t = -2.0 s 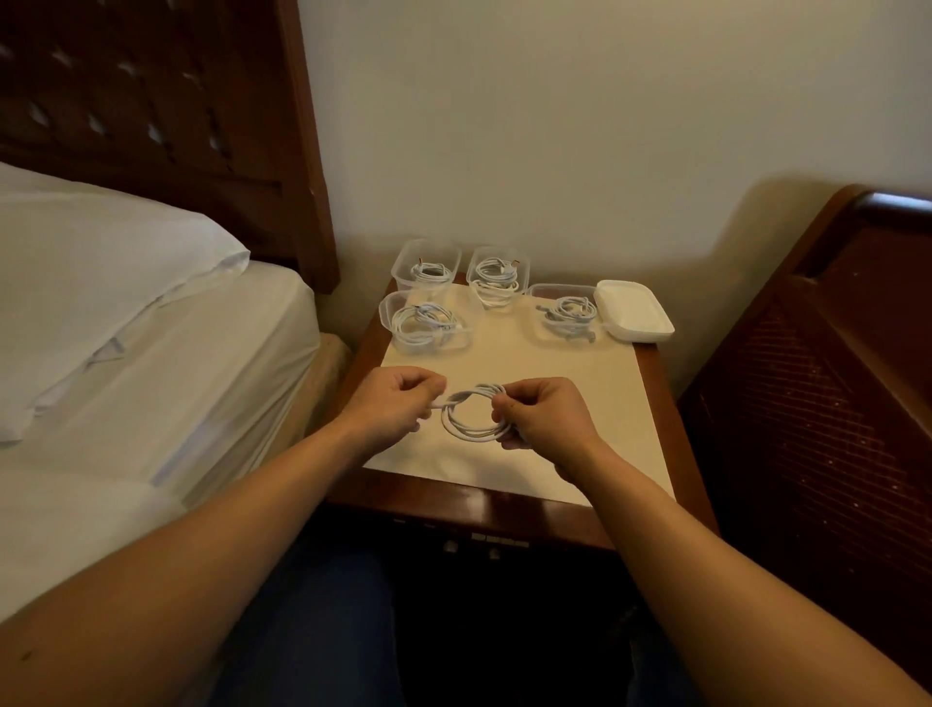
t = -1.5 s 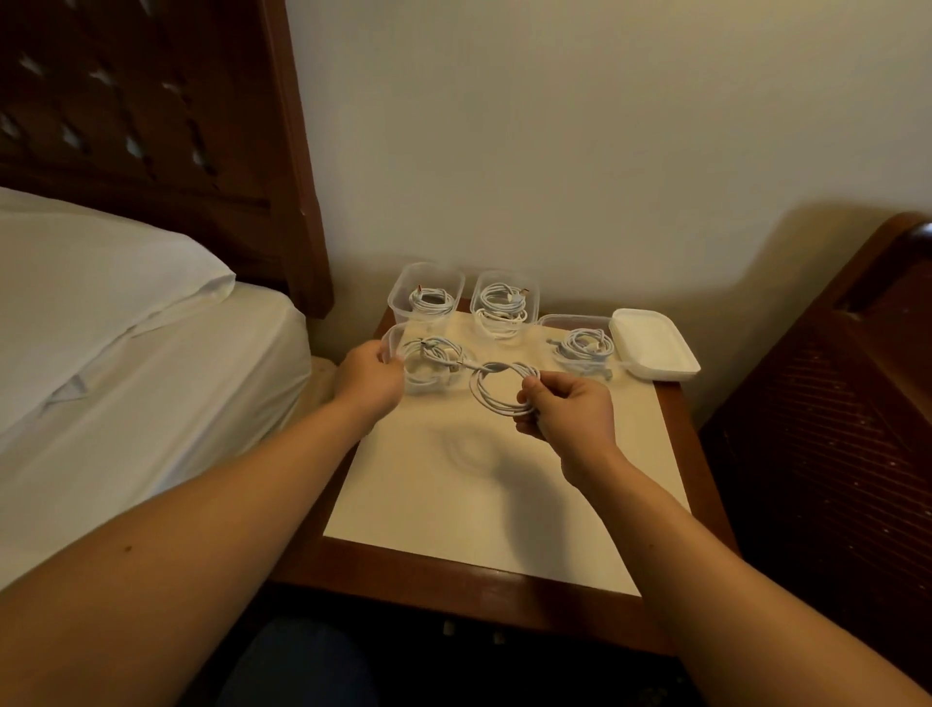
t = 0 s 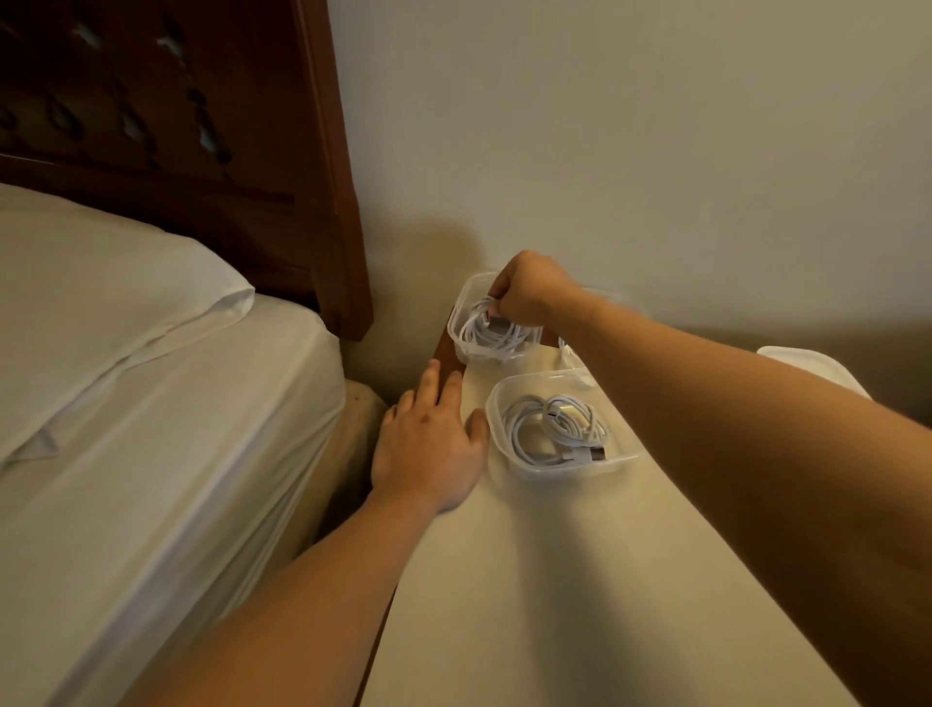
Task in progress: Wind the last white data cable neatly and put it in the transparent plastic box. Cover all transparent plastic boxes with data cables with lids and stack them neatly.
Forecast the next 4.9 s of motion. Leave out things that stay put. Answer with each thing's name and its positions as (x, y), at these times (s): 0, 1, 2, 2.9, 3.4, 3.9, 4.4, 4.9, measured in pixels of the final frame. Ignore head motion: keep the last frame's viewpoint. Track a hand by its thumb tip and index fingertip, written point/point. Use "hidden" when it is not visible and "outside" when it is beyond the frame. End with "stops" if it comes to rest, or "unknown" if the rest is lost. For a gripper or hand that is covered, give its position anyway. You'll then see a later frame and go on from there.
transparent plastic box: (716, 408) (716, 408) (716, 408) (718, 410) (727, 436) (745, 538) (729, 662) (725, 675)
white plastic lid: (813, 369) (813, 369) (841, 396) (790, 397) (799, 414) (794, 435) (710, 565) (707, 587)
left hand: (481, 404)/(457, 364) (481, 405)/(457, 365) (622, 407)/(643, 375) (704, 487)/(706, 418) (691, 498)/(688, 444) (706, 585)/(693, 529) (593, 687)/(626, 629) (665, 628)/(644, 557)
right hand: (490, 310)/(492, 297) (484, 316)/(476, 306) (823, 395)/(791, 367) (807, 443)/(839, 426) (824, 476)/(867, 418) (870, 555)/(871, 429) outside/(742, 546) outside/(706, 560)

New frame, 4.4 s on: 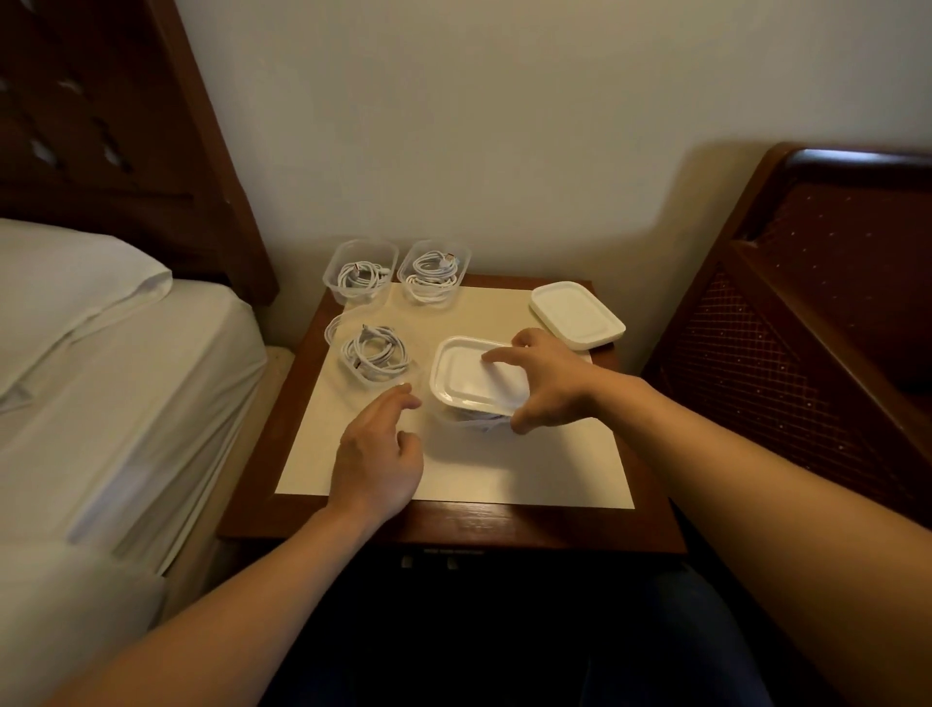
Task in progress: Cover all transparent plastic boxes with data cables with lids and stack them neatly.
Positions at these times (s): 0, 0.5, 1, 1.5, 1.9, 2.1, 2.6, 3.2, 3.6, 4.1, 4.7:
transparent plastic box: (478, 407) (480, 416) (484, 415) (496, 414) stops
transparent plastic box: (373, 350) (373, 350) (373, 350) (373, 350) (373, 350) (373, 350) (403, 346) (398, 349) (395, 335) (458, 325) (495, 382)
white plastic lid: (577, 312) (577, 312) (577, 312) (577, 312) (569, 300) (570, 302) (548, 306) (542, 295) (536, 291) (531, 261) (502, 344)
left hand: (405, 429)/(422, 399) (441, 394)/(435, 368) (441, 388)/(437, 369) (407, 371)/(411, 353) (410, 333)/(396, 308) (413, 330)/(400, 309) (394, 315)/(390, 303) (354, 342)/(354, 310) (343, 331)/(340, 306) (415, 317)/(395, 295) (428, 356)/(442, 358)
right hand: (507, 427)/(486, 352) (526, 426)/(477, 369) (521, 427)/(501, 343) (500, 346)/(510, 318) (548, 318)/(567, 299) (540, 330)/(566, 303) (531, 325)/(562, 298) (516, 333)/(550, 289) (510, 324)/(544, 289) (522, 306)/(539, 257) (516, 393)/(501, 320)

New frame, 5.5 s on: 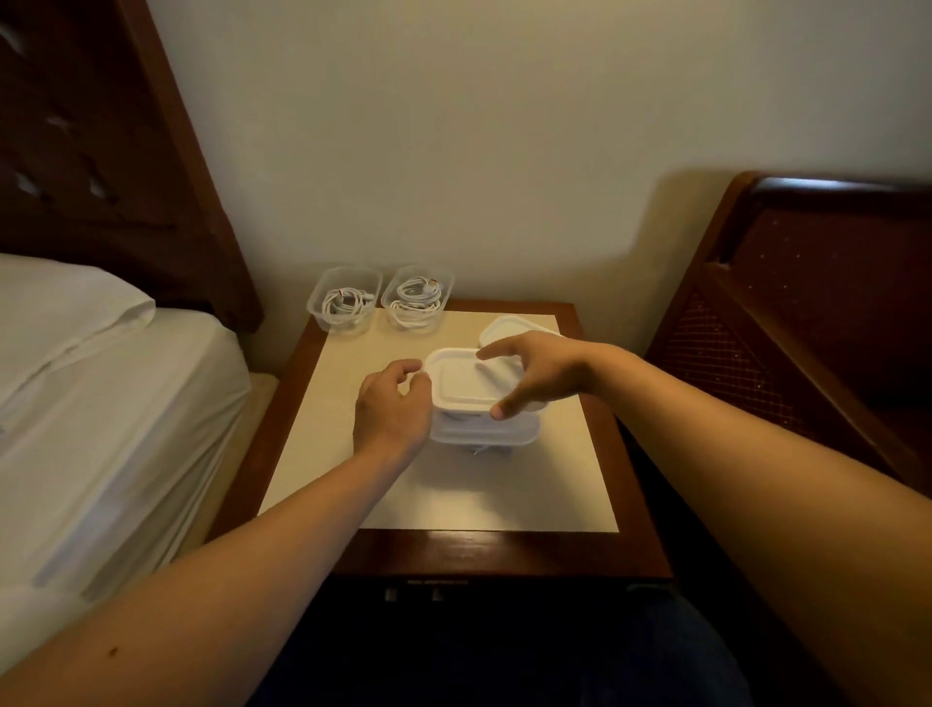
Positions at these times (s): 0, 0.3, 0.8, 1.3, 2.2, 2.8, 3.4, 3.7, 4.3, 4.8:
transparent plastic box: (418, 297) (418, 297) (420, 290) (426, 293) (472, 323) (478, 381) (480, 389) (482, 395) stops
white plastic lid: (479, 379) (484, 401) stops
white plastic lid: (513, 329) (513, 329) (510, 318) (515, 326) (513, 280) (481, 337) (478, 347) (479, 353) (486, 369) (486, 369)
white plastic lid: hidden hidden hidden hidden (562, 363) (562, 363) (562, 363) (562, 363) (562, 363) (507, 323)
left hand: (414, 369)/(418, 361) (394, 329)/(405, 333) (418, 297)/(418, 320) (413, 313)/(414, 321) (431, 323)/(433, 334) (432, 338)/(444, 350) (428, 340)/(439, 347) (434, 344)/(444, 341) (385, 310)/(402, 329) (372, 304)/(368, 328)
right hand: (485, 409)/(476, 354) (494, 311)/(502, 299) (502, 366)/(513, 329) (514, 360)/(522, 325) (519, 325)/(494, 260) (490, 383)/(459, 316) (478, 388)/(452, 332) (484, 395)/(459, 339) (497, 278)/(503, 278) (503, 355)/(509, 340)

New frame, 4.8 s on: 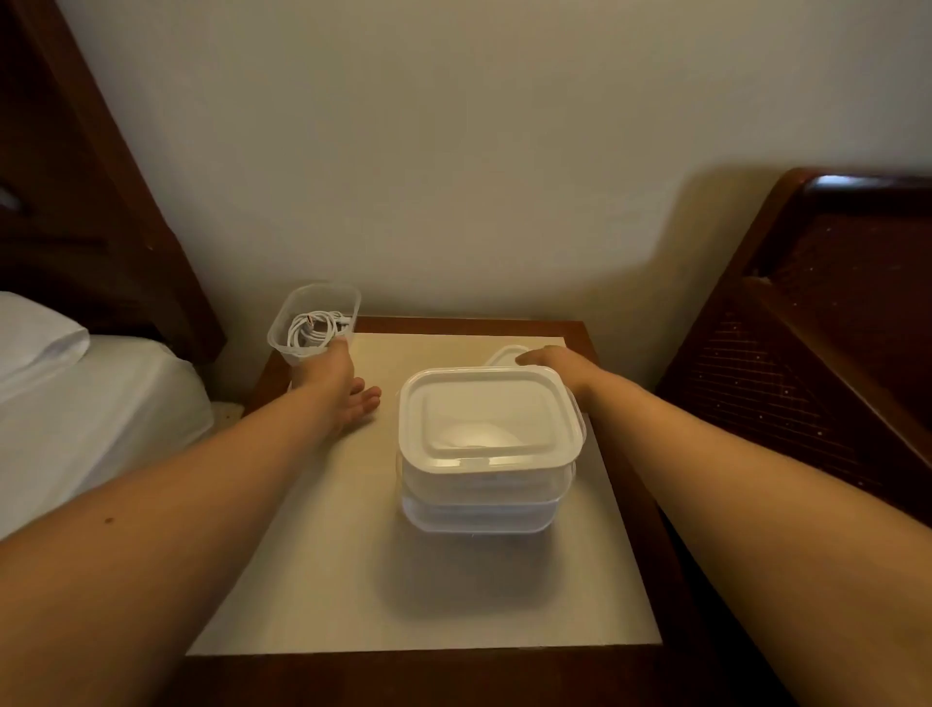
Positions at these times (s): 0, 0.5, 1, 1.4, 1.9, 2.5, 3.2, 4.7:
coiled white data cable: (317, 328) (335, 322) (430, 299) hidden hidden hidden hidden hidden
transparent plastic box: (479, 522) (479, 522) (479, 522) (479, 522) (479, 522) (479, 522) (479, 522) (449, 349)
transparent plastic box: (484, 500) (484, 500) (484, 500) (484, 500) (484, 500) (484, 500) (484, 500) (449, 328)
transparent plastic box: (488, 469) (488, 469) (488, 469) (488, 469) (488, 469) (488, 469) (488, 469) (450, 305)
transparent plastic box: (315, 321) (335, 315) (430, 292) (491, 387) (490, 422) (491, 426) (495, 419) (451, 277)
white plastic lid: (479, 515) (479, 515) (479, 515) (479, 515) (479, 515) (479, 515) (479, 515) (449, 339)
white plastic lid: (485, 490) (485, 490) (485, 490) (485, 490) (485, 490) (485, 490) (485, 490) (449, 318)
white plastic lid: (489, 417) (489, 417) (489, 417) (489, 417) (489, 417) (489, 417) (489, 417) (450, 294)
white plastic lid: (511, 359) (494, 355) (580, 283) (546, 361) (499, 420) (488, 416) (506, 412) (448, 233)
left hand: (345, 338)/(342, 363) (336, 345)/(345, 356) (384, 310)/(394, 329) (429, 380)/(433, 393) (396, 352)/(408, 392) (435, 371)/(415, 324) (421, 369)/(375, 371) (408, 243)/(429, 280)
right hand: (506, 395)/(512, 372) (508, 382)/(498, 368) (549, 319)/(572, 259) (527, 399)/(493, 310) (486, 447)/(444, 367) (468, 391)/(456, 367) (567, 347)/(579, 356) (495, 239)/(479, 281)

